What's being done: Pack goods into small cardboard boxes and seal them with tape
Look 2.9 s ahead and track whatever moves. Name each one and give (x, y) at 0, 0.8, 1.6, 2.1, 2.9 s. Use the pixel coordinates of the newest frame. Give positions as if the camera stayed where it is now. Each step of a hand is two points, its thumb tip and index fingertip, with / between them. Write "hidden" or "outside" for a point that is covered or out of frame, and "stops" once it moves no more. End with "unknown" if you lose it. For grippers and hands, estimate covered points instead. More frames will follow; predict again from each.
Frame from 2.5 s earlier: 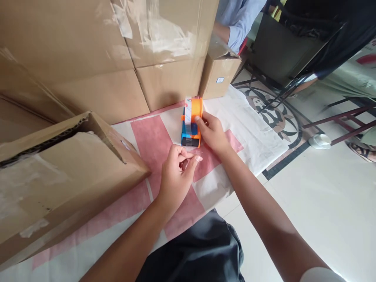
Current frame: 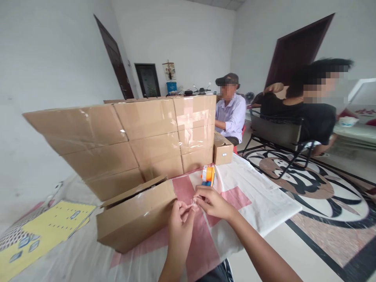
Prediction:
small cardboard box: (138, 214) (138, 214) (143, 207) (142, 208) (214, 232)
strip of clear tape: (193, 204) (135, 210) (136, 196) (145, 194) (221, 218)
left hand: (195, 206)/(187, 211) (130, 240)/(107, 263) (150, 214)/(147, 200) (149, 215)/(148, 205) (225, 272)/(235, 244)
right hand: (194, 198)/(195, 204) (137, 190)/(144, 193) (143, 193)/(145, 194) (151, 193)/(155, 174) outside/(264, 240)

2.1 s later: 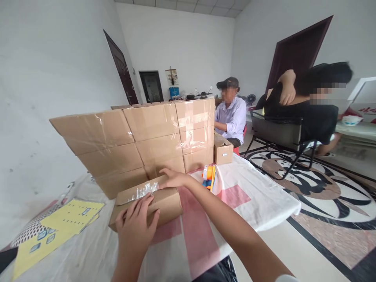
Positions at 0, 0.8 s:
small cardboard box: (147, 204) (221, 225)
strip of clear tape: (149, 189) (218, 206)
left hand: (153, 207)/(152, 198) (221, 252)/(230, 227)
right hand: (155, 188)/(158, 171) (248, 269)/(254, 223)

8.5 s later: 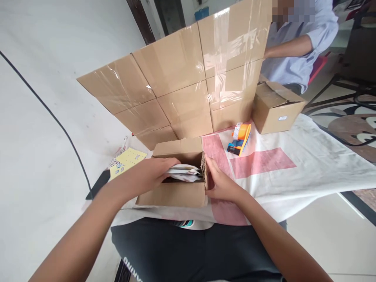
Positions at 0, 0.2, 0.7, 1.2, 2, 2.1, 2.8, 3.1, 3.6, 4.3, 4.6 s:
small cardboard box: (175, 179) (176, 176) (174, 183) (170, 184) (175, 172) (175, 172) (176, 158) stops
white snack packets: hidden (188, 170) (180, 172) (177, 173) hidden hidden hidden hidden hidden hidden hidden
right hand: (200, 193)/(204, 152) (200, 192)/(205, 153) (190, 160)/(196, 137) (194, 164)/(192, 169) (198, 156)/(191, 153) (215, 149)/(216, 138) (232, 134)/(236, 138) (238, 136)/(237, 140) (240, 138)/(242, 145) (241, 132)/(244, 141) (248, 126)/(247, 135)

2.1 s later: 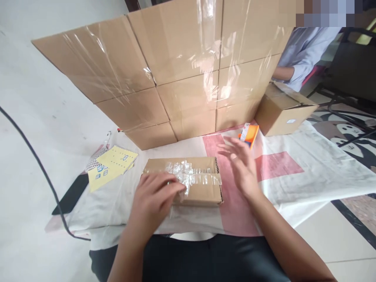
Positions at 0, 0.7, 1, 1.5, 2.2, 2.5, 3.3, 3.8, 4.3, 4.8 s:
orange and blue tape dispenser: (249, 136) (241, 140) (247, 143) (251, 139) (249, 143) (255, 143) (245, 146) (237, 148) stops
small cardboard box: (183, 182) (180, 162) stops
strip of clear tape: hidden hidden hidden hidden hidden (247, 161) (246, 167) (217, 167) (192, 161) (185, 169)
left hand: (174, 185)/(181, 186) (193, 168)/(190, 158) (216, 169)/(212, 165) (248, 153)/(246, 156) (246, 161)/(246, 164) (250, 165)/(250, 166) (249, 167)/(252, 171) (211, 170)/(219, 169) (185, 165)/(190, 151) (187, 170)/(172, 136)
right hand: (234, 154)/(234, 142) (242, 136)/(244, 141) (253, 139)/(248, 143) (255, 141)/(256, 149) (255, 134)/(256, 144) (263, 128)/(259, 137) (252, 136)/(253, 136) (218, 170)/(217, 170) (194, 166)/(195, 162) (183, 179)/(186, 166)

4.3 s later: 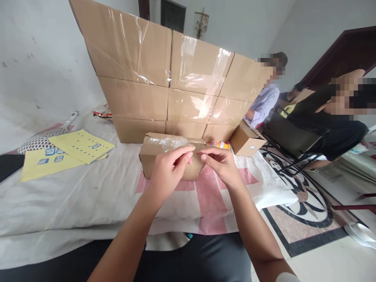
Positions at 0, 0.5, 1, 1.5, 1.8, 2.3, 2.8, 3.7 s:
small cardboard box: (172, 157) (172, 157) (172, 157) (172, 157) (176, 157) (172, 153) (172, 152) (267, 166)
strip of clear tape: (196, 153) (192, 158) (195, 135) (180, 145) (178, 143) (176, 141) (180, 145) hidden
left hand: (190, 156)/(195, 145) (190, 160)/(186, 128) (184, 156)/(179, 148) (169, 146)/(175, 150) (182, 153)/(186, 151) (181, 155)/(181, 154) (175, 157)/(178, 156) (198, 172)/(206, 164)
right hand: (199, 157)/(197, 155) (193, 163)/(192, 156) (201, 118)/(205, 124) (184, 141)/(192, 143) (179, 141)/(184, 142) (181, 138)/(185, 125) (191, 174)/(193, 144) (269, 180)/(289, 172)

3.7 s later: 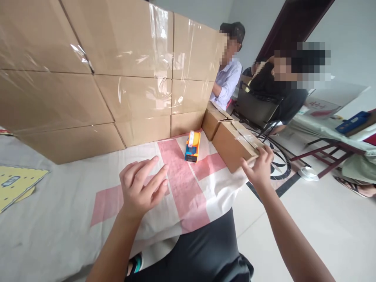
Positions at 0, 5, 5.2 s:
small cardboard box: hidden (142, 156) (148, 151)
red and clear snack bag: hidden (68, 122) (106, 128)
left hand: (163, 177)/(168, 167) (26, 138)/(9, 134) (85, 145)/(79, 129)
right hand: (240, 160)/(256, 147) (161, 144)/(152, 138) (167, 126)/(158, 129)

